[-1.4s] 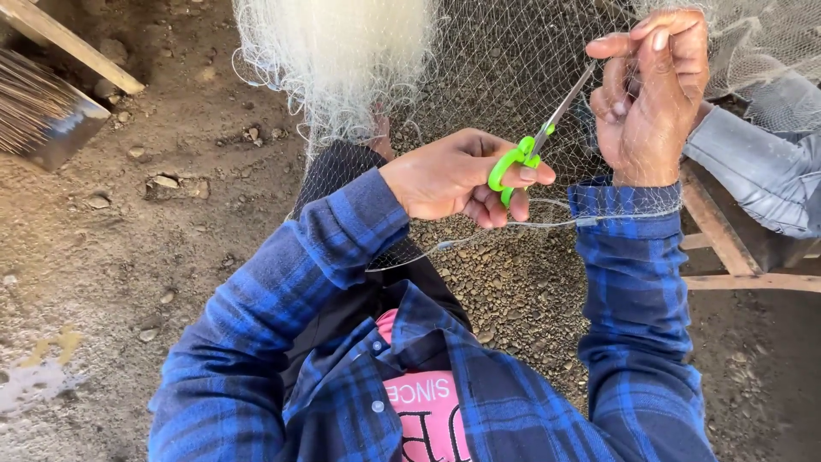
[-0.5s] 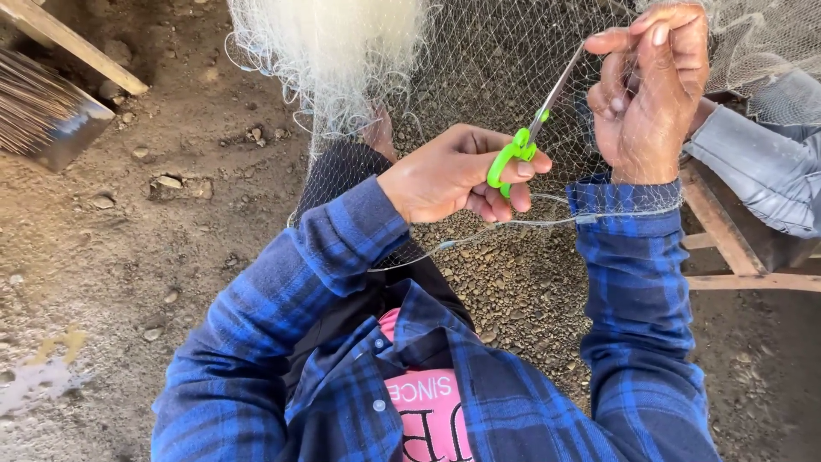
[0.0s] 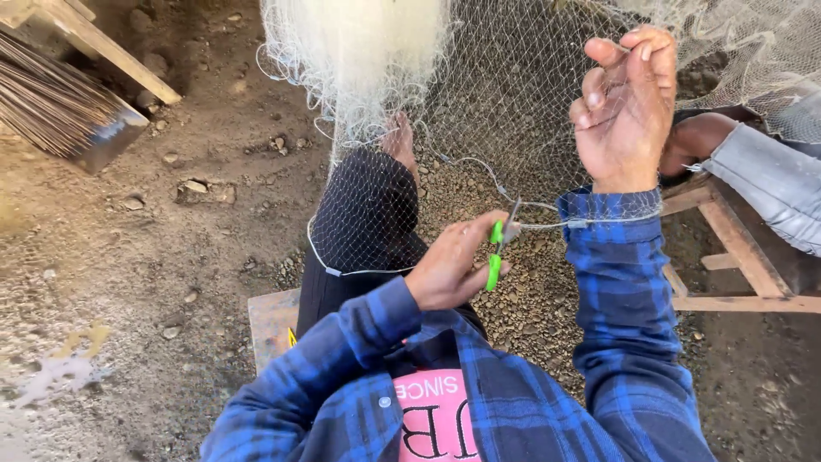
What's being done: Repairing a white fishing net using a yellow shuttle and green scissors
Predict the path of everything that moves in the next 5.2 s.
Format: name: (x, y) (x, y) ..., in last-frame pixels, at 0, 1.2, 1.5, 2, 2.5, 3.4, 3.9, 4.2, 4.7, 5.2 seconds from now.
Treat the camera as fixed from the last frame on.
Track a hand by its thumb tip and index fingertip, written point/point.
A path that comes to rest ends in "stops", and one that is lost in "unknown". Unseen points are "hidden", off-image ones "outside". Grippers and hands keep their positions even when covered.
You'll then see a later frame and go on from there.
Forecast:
green-handled scissors: (500, 244) (96, 236) (113, 232) (248, 198) (278, 219) (362, 271) (373, 270) (374, 261) (379, 250) (430, 258)
white fishing net: (468, 109) (410, 136) (403, 145) (407, 152) (421, 163) (403, 157) (400, 160) (399, 166) (413, 162) (420, 156)
left hand: (508, 265)/(510, 219) (134, 246)/(126, 219) (150, 235)/(138, 215) (269, 208)/(259, 188) (308, 227)/(296, 205) (373, 277)/(360, 247) (374, 282)/(368, 248) (378, 276)/(368, 243) (382, 267)/(370, 233) (425, 281)/(426, 238)
right hand: (639, 47)/(631, 51) (596, 206)/(601, 180) (593, 218)/(586, 187) (538, 229)/(513, 216) (528, 236)/(519, 224) (495, 196)/(448, 193) (487, 193)/(484, 187) (469, 197)/(456, 187) (487, 187)/(481, 186) (483, 196)/(477, 195)

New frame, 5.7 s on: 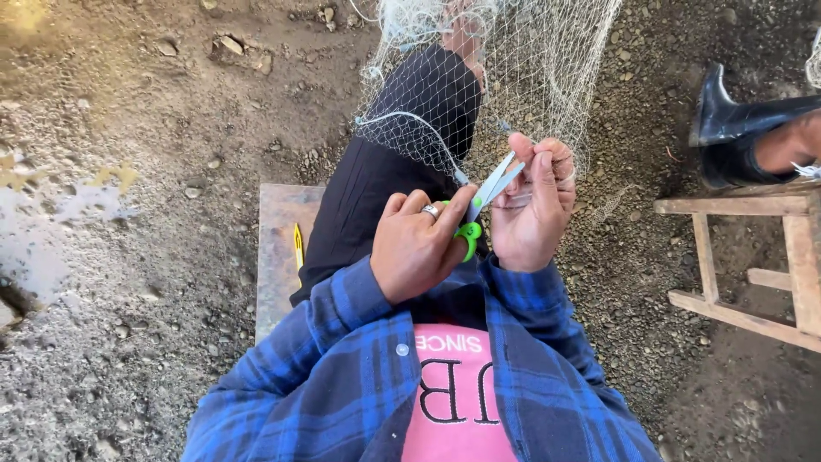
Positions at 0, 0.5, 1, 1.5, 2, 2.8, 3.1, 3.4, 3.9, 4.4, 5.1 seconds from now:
green-handled scissors: (476, 204) (480, 197) (480, 193) (462, 191) (452, 163) (461, 153) (462, 153) (458, 153) (454, 156) (445, 161) (456, 189)
white fishing net: (488, 74) (484, 75) (483, 77) (489, 77) (496, 69) (511, 68) (511, 66) (510, 64) (508, 65) (501, 63) (491, 66)
left hand: (463, 232)/(477, 183) (467, 225)/(477, 175) (470, 224)/(479, 180) (449, 217)/(458, 174) (423, 160)/(453, 130) (431, 134)/(463, 115) (430, 133)/(463, 115) (426, 133)/(455, 118) (420, 139)/(443, 125) (402, 156)/(446, 128) (434, 202)/(462, 164)
right hand: (548, 156)/(540, 152) (537, 156)/(529, 153) (530, 156)/(523, 155) (551, 154)/(544, 150) (556, 157)/(548, 153) (538, 162)/(572, 128) (533, 165)/(582, 123) (533, 163)/(583, 125) (531, 164)/(579, 125) (548, 154)/(568, 123) (571, 127)/(561, 117)

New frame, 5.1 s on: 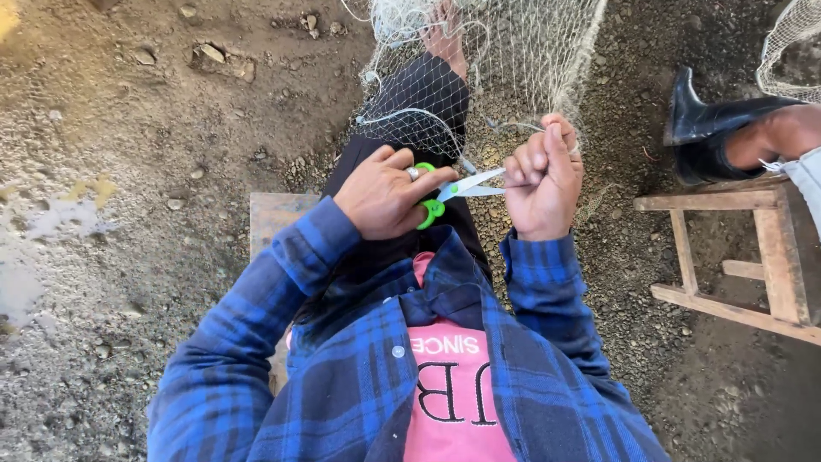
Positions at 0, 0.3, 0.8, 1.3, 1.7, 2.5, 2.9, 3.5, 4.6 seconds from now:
green-handled scissors: (449, 191) (378, 180) (432, 183) (441, 231) (412, 223) (412, 214) (416, 216) (421, 213) (412, 207)
white fishing net: (480, 71) (479, 78) (489, 87) (480, 81) (465, 78) (462, 73) (460, 73) (460, 76) (471, 78)
left hand: (428, 204)/(454, 166) (419, 201)/(407, 155) (438, 201)/(434, 160) (426, 234)/(440, 202) (409, 216)/(420, 189) (412, 209)/(420, 178) (414, 214)/(424, 182) (411, 213)/(427, 181) (384, 190)/(414, 161)
right hand: (558, 128)/(548, 119) (524, 154)/(518, 131) (535, 175)/(540, 162) (502, 190)/(502, 183) (482, 195)/(469, 170) (476, 195)/(466, 159) (472, 197)/(469, 162) (467, 199)/(472, 172) (479, 185)/(477, 176)

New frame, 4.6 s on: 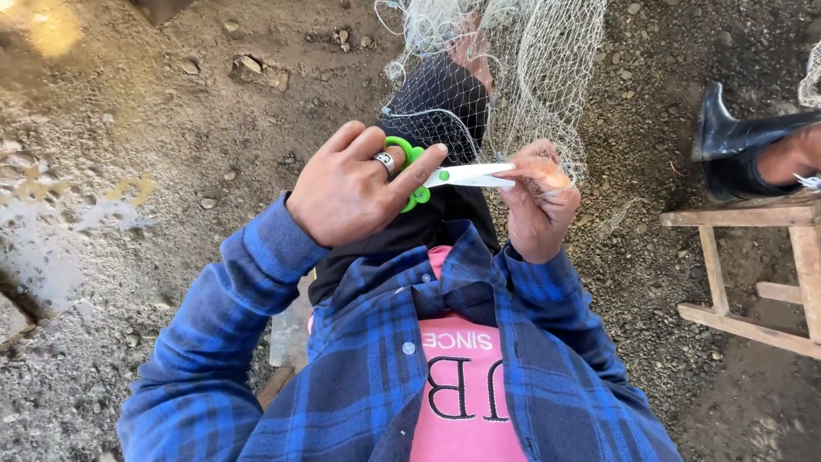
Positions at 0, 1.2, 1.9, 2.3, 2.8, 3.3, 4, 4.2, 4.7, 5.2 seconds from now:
green-handled scissors: (439, 176) (310, 209) (312, 226) (293, 240) stops
yellow netting shuttle: (314, 247) (314, 247) (314, 247) (314, 247) (325, 235) (404, 162) (352, 172) (337, 171) (358, 165) (360, 165)
white fishing net: (495, 77) (503, 82) (500, 85) (500, 86) (507, 71) (506, 72) (474, 83) (464, 82) (468, 91) (469, 91)
left hand: (410, 177)/(439, 151) (295, 236)/(287, 217) (309, 247)/(307, 241) (310, 260)/(317, 249) (317, 257)/(319, 246) (423, 170)/(423, 127) (354, 166)/(357, 161) (347, 164)/(349, 159) (365, 163)/(370, 157) (371, 162)/(375, 156)
right hand: (501, 178)/(498, 171) (550, 155)/(535, 149) (556, 156)/(546, 154) (556, 153)/(545, 148) (572, 151)/(568, 148) (558, 152)/(556, 150) (542, 130)/(541, 130) (539, 124)/(537, 125) (493, 146)/(487, 135) (488, 147)/(487, 136)

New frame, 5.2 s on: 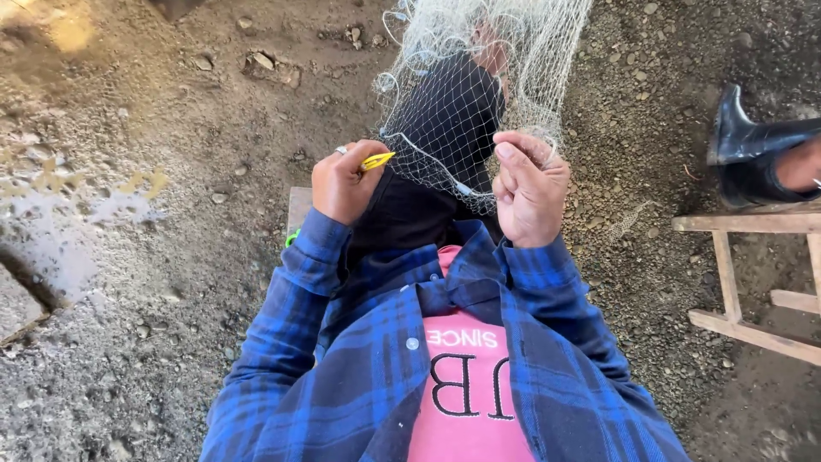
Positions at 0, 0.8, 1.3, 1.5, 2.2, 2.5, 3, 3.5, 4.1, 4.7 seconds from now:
yellow netting shuttle: (375, 162) (416, 156) (419, 142) (429, 151) (494, 158) (557, 216) (582, 254) (577, 273) (596, 277) (601, 278)
white fishing net: (482, 90) (493, 75) (493, 71) (495, 73) (498, 62) (497, 65) (508, 70) (502, 67) (504, 70) (508, 73)
left hand: (381, 160)/(386, 154) (437, 159)/(452, 140) (441, 147)/(455, 141) (448, 150)/(464, 147) (508, 164)/(530, 157) (580, 246)/(587, 244) (601, 286)/(612, 288) (596, 287)/(608, 291) (617, 288)/(621, 287) (623, 293)/(628, 286)
right hand: (500, 146)/(500, 136) (498, 159)/(496, 150) (503, 157)/(504, 148) (500, 157)/(500, 149) (505, 156)/(502, 162) (513, 145)/(512, 149) (529, 150)/(530, 146) (511, 157)/(519, 148) (524, 141)/(529, 140) (536, 141)/(543, 134)

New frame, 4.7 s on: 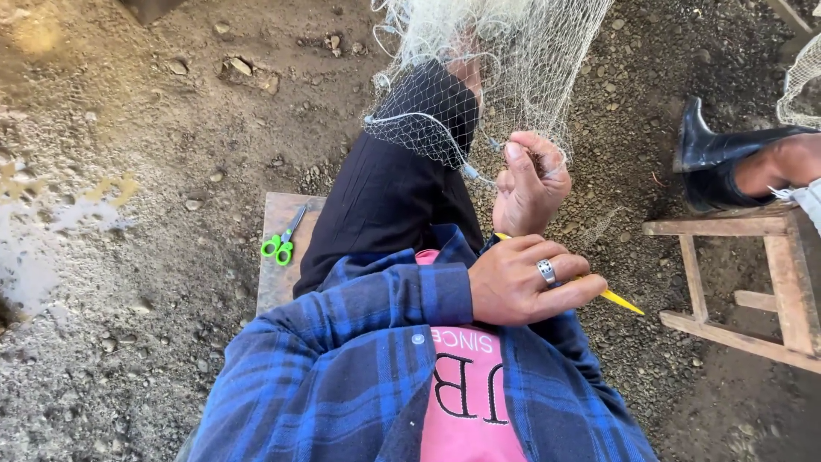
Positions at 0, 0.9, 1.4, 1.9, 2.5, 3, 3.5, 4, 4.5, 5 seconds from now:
yellow netting shuttle: (570, 273) (570, 283) (572, 288) (402, 158) (455, 162) (564, 283) (581, 323) (586, 327) (587, 334) (595, 342)
left hand: (591, 288)/(596, 282) (588, 297)/(603, 295) (587, 294)/(604, 298) (425, 159)/(440, 148) (476, 172)/(493, 165) (587, 312)/(598, 315) (601, 339)/(611, 347) (605, 342)/(615, 350) (613, 363)/(617, 356) (615, 363)/(626, 366)
right hand: (510, 144)/(517, 137) (519, 155)/(514, 151) (501, 162)/(497, 161) (493, 162)/(493, 156) (496, 160)/(496, 164) (504, 159)/(504, 154) (496, 163)/(497, 157) (494, 162)/(496, 157) (499, 171)/(497, 169) (496, 166)/(495, 164)

